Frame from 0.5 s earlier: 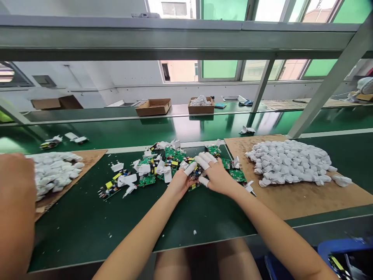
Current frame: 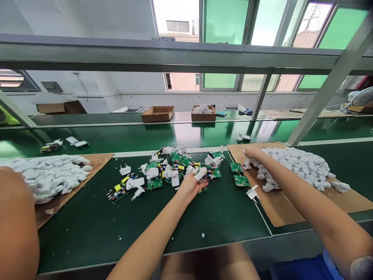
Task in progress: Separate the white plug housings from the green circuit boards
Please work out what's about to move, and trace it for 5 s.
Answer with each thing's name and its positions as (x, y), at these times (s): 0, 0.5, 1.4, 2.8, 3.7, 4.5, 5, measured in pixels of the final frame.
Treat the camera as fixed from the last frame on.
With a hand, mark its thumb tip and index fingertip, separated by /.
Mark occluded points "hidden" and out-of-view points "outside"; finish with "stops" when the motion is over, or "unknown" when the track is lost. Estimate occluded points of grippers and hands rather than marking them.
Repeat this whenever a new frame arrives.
green circuit board with white plug: (199, 181) (197, 188) (198, 186) (200, 186) (203, 185) (207, 184) (210, 184)
green circuit board with white plug: (200, 173) (196, 179) (196, 176) (201, 167) (209, 168) (211, 169) (214, 172)
left hand: (208, 171)/(204, 170) (213, 180)/(206, 174) (211, 174)/(206, 171) (198, 162)/(197, 160) (198, 164)/(201, 163) (198, 164)/(200, 162) (202, 170)/(198, 167)

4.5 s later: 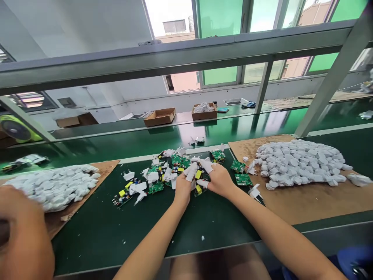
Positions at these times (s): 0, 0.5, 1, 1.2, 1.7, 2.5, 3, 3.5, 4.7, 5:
green circuit board with white plug: (199, 188) (205, 187) (203, 189) (202, 188) (140, 153) stops
green circuit board with white plug: (199, 173) (206, 174) (203, 175) (201, 177) (198, 155) (175, 149) stops
green circuit board with white plug: hidden hidden hidden hidden hidden (201, 172) (205, 182) (214, 185) (201, 178) (200, 179)
green circuit board with white plug: hidden hidden hidden hidden hidden hidden (212, 164) (213, 174) (206, 170) (204, 171)
right hand: (199, 179)/(199, 163) (194, 183)/(199, 172) (193, 184)/(197, 168) (196, 186)/(201, 176) (212, 151)/(218, 150) (227, 149)/(219, 150) (219, 157)/(214, 155) (240, 154)/(237, 153) (204, 184)/(203, 163) (204, 184)/(205, 167)

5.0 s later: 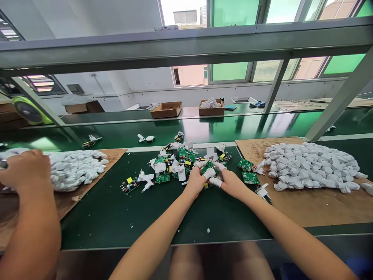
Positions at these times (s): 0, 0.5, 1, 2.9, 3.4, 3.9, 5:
green circuit board with white plug: (208, 174) (210, 178) (214, 177) (215, 178) (215, 177) (209, 178) (207, 183)
right hand: (211, 180)/(213, 163) (209, 175)/(211, 163) (210, 176)/(211, 169) (216, 166)/(212, 174) (211, 172)/(210, 170) (244, 157)/(238, 155) (227, 146)/(223, 139)

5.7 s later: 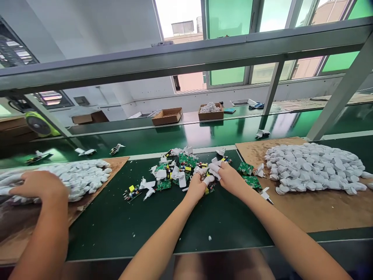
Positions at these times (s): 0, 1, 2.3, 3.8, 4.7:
green circuit board with white plug: (208, 187) (208, 188) (203, 191) (163, 148) (163, 148)
green circuit board with white plug: (209, 175) (211, 172) (207, 175) (181, 144) (181, 144)
left hand: (217, 178)/(212, 168) (205, 167)/(205, 161) (206, 167)/(207, 164) (219, 179)/(212, 166) (215, 176)/(216, 174)
right hand: (221, 176)/(210, 170) (210, 179)/(210, 160) (211, 179)/(211, 163) (226, 158)/(221, 156) (277, 174)/(271, 174)

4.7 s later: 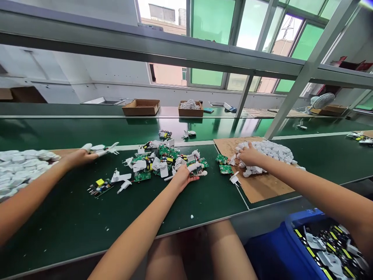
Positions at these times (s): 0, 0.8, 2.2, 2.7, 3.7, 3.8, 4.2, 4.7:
left hand: (197, 165)/(198, 163) (197, 164)/(200, 162) (195, 157)/(194, 155) (199, 162)/(193, 153) unknown
right hand: (245, 162)/(241, 163) (237, 142)/(233, 139) (199, 165)/(193, 154) (193, 170)/(195, 150) (193, 163)/(192, 157) (194, 161)/(193, 158) (199, 157)/(191, 163) (193, 165)/(191, 165)

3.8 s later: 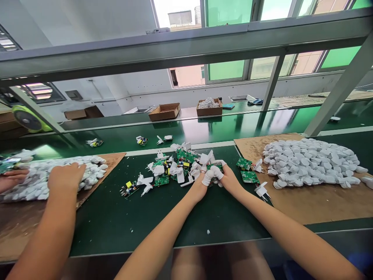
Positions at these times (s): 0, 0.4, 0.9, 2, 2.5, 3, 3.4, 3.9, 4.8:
bunch of green circuit boards with white plugs: (213, 172) (213, 173) (209, 173) (209, 168) (209, 173) (207, 176) (204, 175) (203, 171) (207, 174)
left hand: (212, 169)/(213, 163) (219, 175)/(218, 167) (210, 165)/(215, 162) (206, 163)/(214, 164) (219, 176)/(214, 167) (215, 178)/(213, 165) (214, 174)/(210, 162) (212, 177)/(209, 165) (201, 160)/(203, 160)
right hand: (210, 169)/(210, 164) (214, 164)/(208, 169) (208, 172)/(207, 171) (214, 170)/(215, 164) (254, 147)/(255, 146) (262, 140)/(264, 140) (215, 158)/(208, 149) (210, 170)/(201, 166) (207, 174)/(208, 158)

